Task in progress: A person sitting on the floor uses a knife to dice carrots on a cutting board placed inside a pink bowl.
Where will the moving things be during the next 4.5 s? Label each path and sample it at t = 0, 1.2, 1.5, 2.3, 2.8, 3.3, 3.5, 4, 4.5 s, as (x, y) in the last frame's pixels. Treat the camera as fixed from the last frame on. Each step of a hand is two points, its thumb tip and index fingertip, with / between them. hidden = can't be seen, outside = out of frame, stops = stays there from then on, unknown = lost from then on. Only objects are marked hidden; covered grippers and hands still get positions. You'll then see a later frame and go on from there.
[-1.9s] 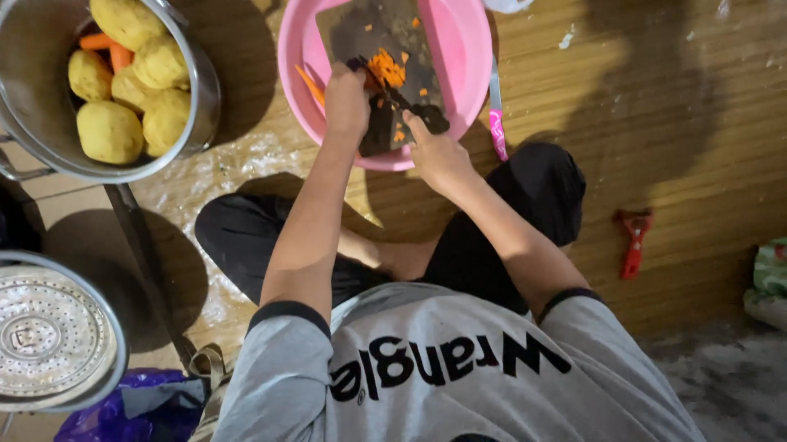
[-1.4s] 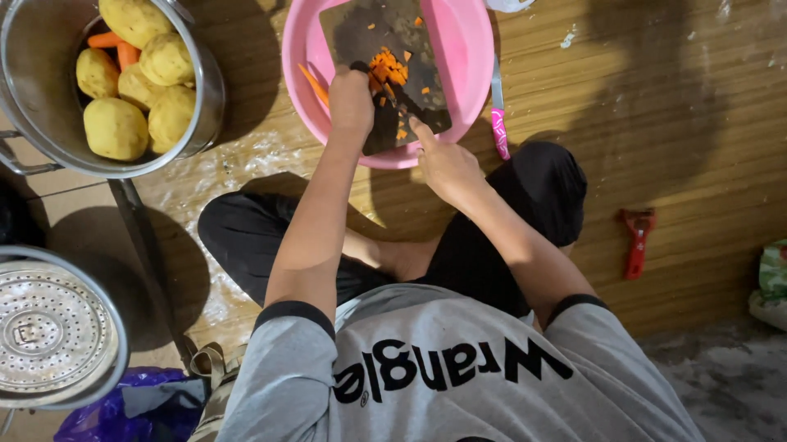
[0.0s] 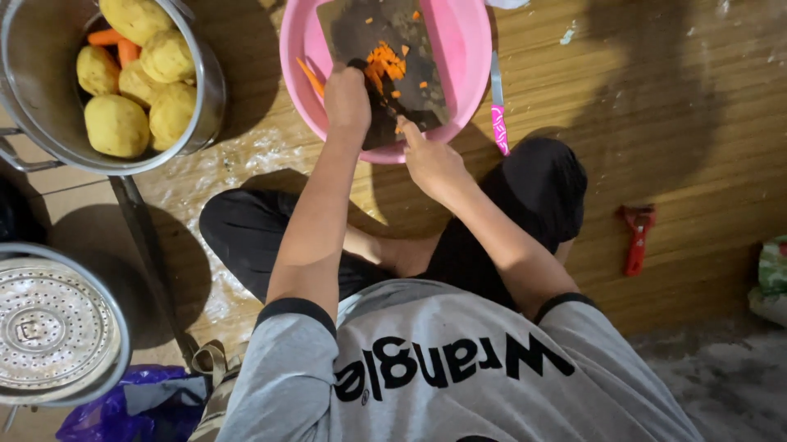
black-handled kitchen knife: (392, 108) (385, 115) (382, 119) (401, 130) (398, 132) (405, 112) (404, 110) (385, 86) (381, 77)
long carrot piece: (311, 77) (311, 77) (311, 77) (321, 99) (281, 53) (360, 73) (361, 80) (365, 82) (368, 79)
short bunch of carrot sticks: (371, 75) (357, 86) (358, 83) hidden hidden hidden hidden hidden hidden
left hand: (356, 78)/(362, 75) (347, 95)/(348, 98) (345, 89)/(348, 89) (313, 102)/(322, 96) (280, 78)/(263, 76) (357, 74)/(358, 84) (361, 86)/(356, 96) (358, 95)/(359, 74) (365, 98)/(365, 86)
right hand: (409, 148)/(407, 121) (415, 166)/(408, 133) (412, 162)/(401, 129) (406, 156)/(403, 116) (402, 155)/(395, 119) (410, 152)/(406, 118) (409, 138)/(407, 99) (397, 123)/(392, 88) (394, 113)/(390, 82)

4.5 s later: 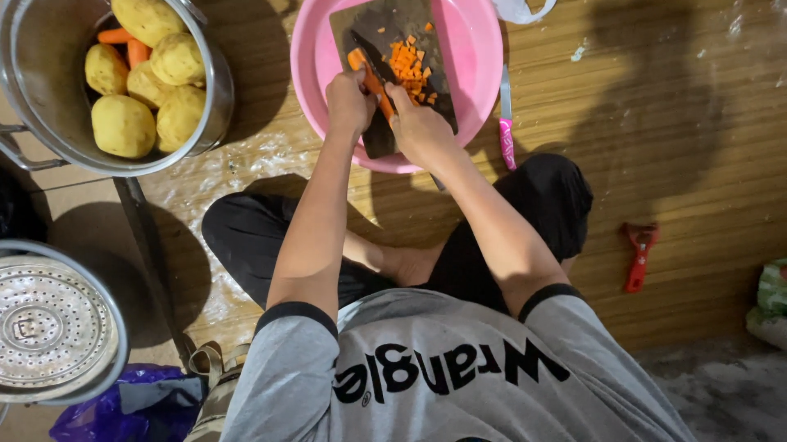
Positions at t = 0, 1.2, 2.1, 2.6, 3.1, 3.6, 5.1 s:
black-handled kitchen knife: (387, 81) (391, 101) (407, 127) (407, 127) (412, 135) (404, 136) (401, 127)
long carrot piece: (374, 82) (377, 92) (384, 100) (386, 104) (384, 97) stops
left hand: (369, 102)/(370, 89) (358, 89)/(362, 80) (366, 85)/(370, 77) (370, 78)/(364, 96) (368, 71)/(361, 83) (363, 71)/(353, 82) (358, 79)/(354, 83)
right hand: (399, 117)/(396, 86) (405, 137)/(401, 104) (425, 165)/(421, 132) (421, 166)/(421, 139) (430, 176)/(424, 144) (424, 177)/(418, 146) (416, 167)/(410, 140)

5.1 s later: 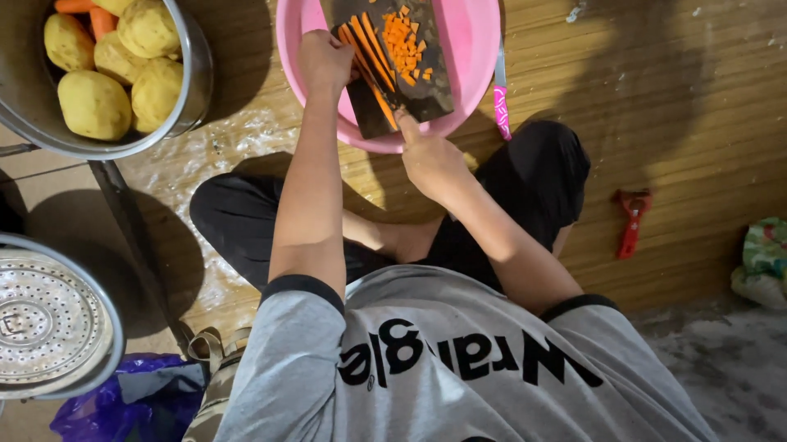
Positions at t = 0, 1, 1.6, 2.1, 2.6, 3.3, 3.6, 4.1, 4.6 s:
black-handled kitchen knife: (393, 102) (394, 112) (395, 116) (404, 130) (418, 152) (396, 139) (390, 131) (383, 121) (406, 162)
left hand: (345, 51)/(341, 56) (347, 42)/(339, 44) (345, 43)/(342, 42) (343, 36)/(340, 38) (352, 49)/(340, 60) (352, 96)/(358, 99) (353, 90)/(357, 94) (357, 90)/(360, 94) (346, 87)/(352, 90)
right hand: (411, 145)/(403, 116) (405, 153)/(401, 120) (409, 159)/(408, 123) (418, 178)/(416, 142) (430, 186)/(427, 158) (404, 181)/(403, 143) (397, 166)/(398, 133) (395, 166)/(393, 132) (425, 202)/(421, 168)

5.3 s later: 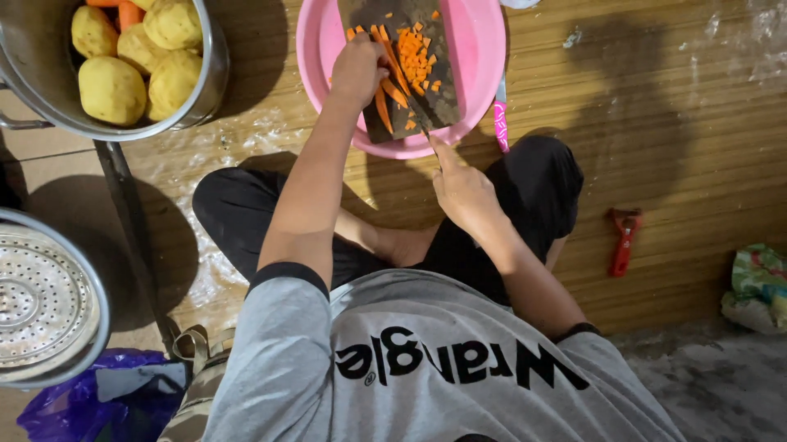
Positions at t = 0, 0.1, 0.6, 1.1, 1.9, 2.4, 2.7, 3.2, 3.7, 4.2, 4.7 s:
black-handled kitchen knife: (423, 125) (422, 126) (426, 116) (425, 114) (449, 150) (428, 132) (427, 127) (438, 113) (435, 124) (431, 136) (436, 114)
long carrot piece: (386, 74) (389, 76) (391, 78) (391, 81) (388, 76) (376, 65) (376, 54) (386, 60) (388, 61) (387, 65) (392, 72)
left hand: (381, 74)/(381, 66) (382, 75)/(381, 64) (378, 71)/(382, 68) (380, 69)/(382, 71) (380, 59)/(378, 58) (391, 67)/(350, 66) (382, 71)/(366, 66) (380, 78)/(372, 60) (385, 70)/(377, 57) (385, 81)/(379, 53) (386, 65)/(381, 62)
right hand: (440, 178)/(439, 137) (441, 176)/(438, 135) (457, 153)/(443, 122) (458, 153)/(449, 121) (477, 192)/(466, 155) (433, 168)/(435, 132) (430, 151)/(430, 122) (442, 145)/(444, 112) (439, 159)/(442, 126) (440, 174)/(441, 143) (443, 157)/(448, 121)

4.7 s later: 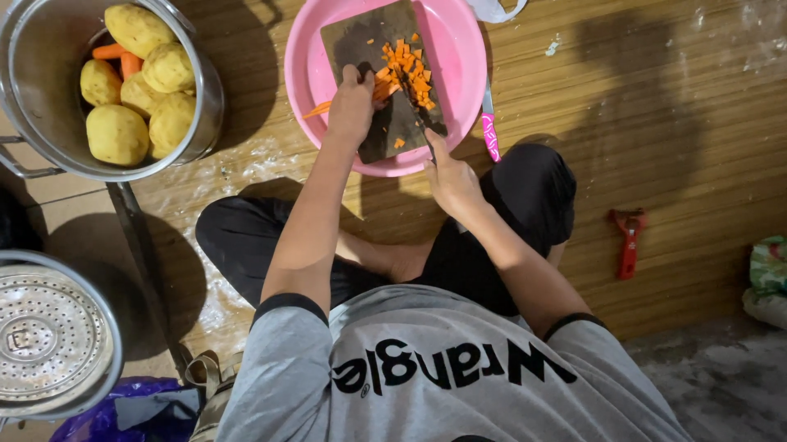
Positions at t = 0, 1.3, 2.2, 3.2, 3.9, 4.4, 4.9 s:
black-handled kitchen knife: (421, 125) (414, 120) (405, 126) (397, 119) (390, 122) (386, 121) (383, 124)
long carrot piece: (378, 88) (378, 95) (372, 95) (367, 92) (358, 96) stops
left hand: (371, 82)/(366, 79) (373, 82)/(366, 92) (372, 94)/(372, 92) (358, 99)/(359, 85) (356, 107)/(352, 98) stops
right hand: (430, 165)/(432, 130) (426, 162)/(427, 130) (418, 167)/(418, 136) (405, 160)/(406, 127) (403, 159)/(402, 130) (405, 161)/(397, 126) (401, 160)/(396, 133)

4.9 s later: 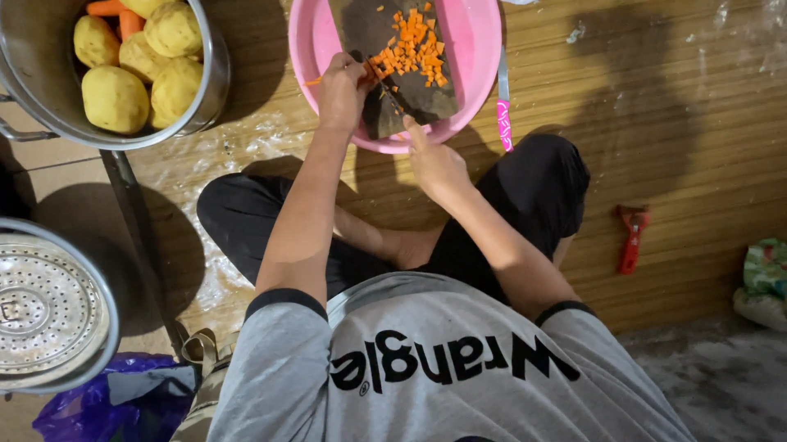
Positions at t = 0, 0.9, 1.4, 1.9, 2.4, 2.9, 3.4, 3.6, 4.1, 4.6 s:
black-handled kitchen knife: (397, 107) (434, 104) (427, 126) (421, 126) (420, 127) (416, 122) (414, 124) (412, 121) (434, 105) (423, 111)
long carrot piece: (370, 72) (392, 87) (392, 91) (386, 90) (386, 90) (385, 84) (383, 84) (381, 81) (385, 80) (389, 79)
dark cutting board: (393, 55) (413, 59) (407, 56) stops
left hand: (368, 82)/(367, 74) (396, 104)/(391, 95) (390, 105)/(391, 98) (379, 101)/(381, 98) (373, 101)/(381, 95) (371, 98)/(380, 95) (370, 91)/(367, 88) (366, 91)/(370, 92) (381, 84)/(389, 81) (382, 89)/(386, 80)
right hand: (414, 146)/(410, 117) (448, 149)/(448, 112) (446, 173)/(443, 137) (442, 166)/(433, 134) (441, 175)/(437, 137) (435, 163)/(431, 129) (435, 170)/(427, 132) (430, 163)/(423, 129) (446, 156)/(446, 119) (438, 161)/(437, 124)

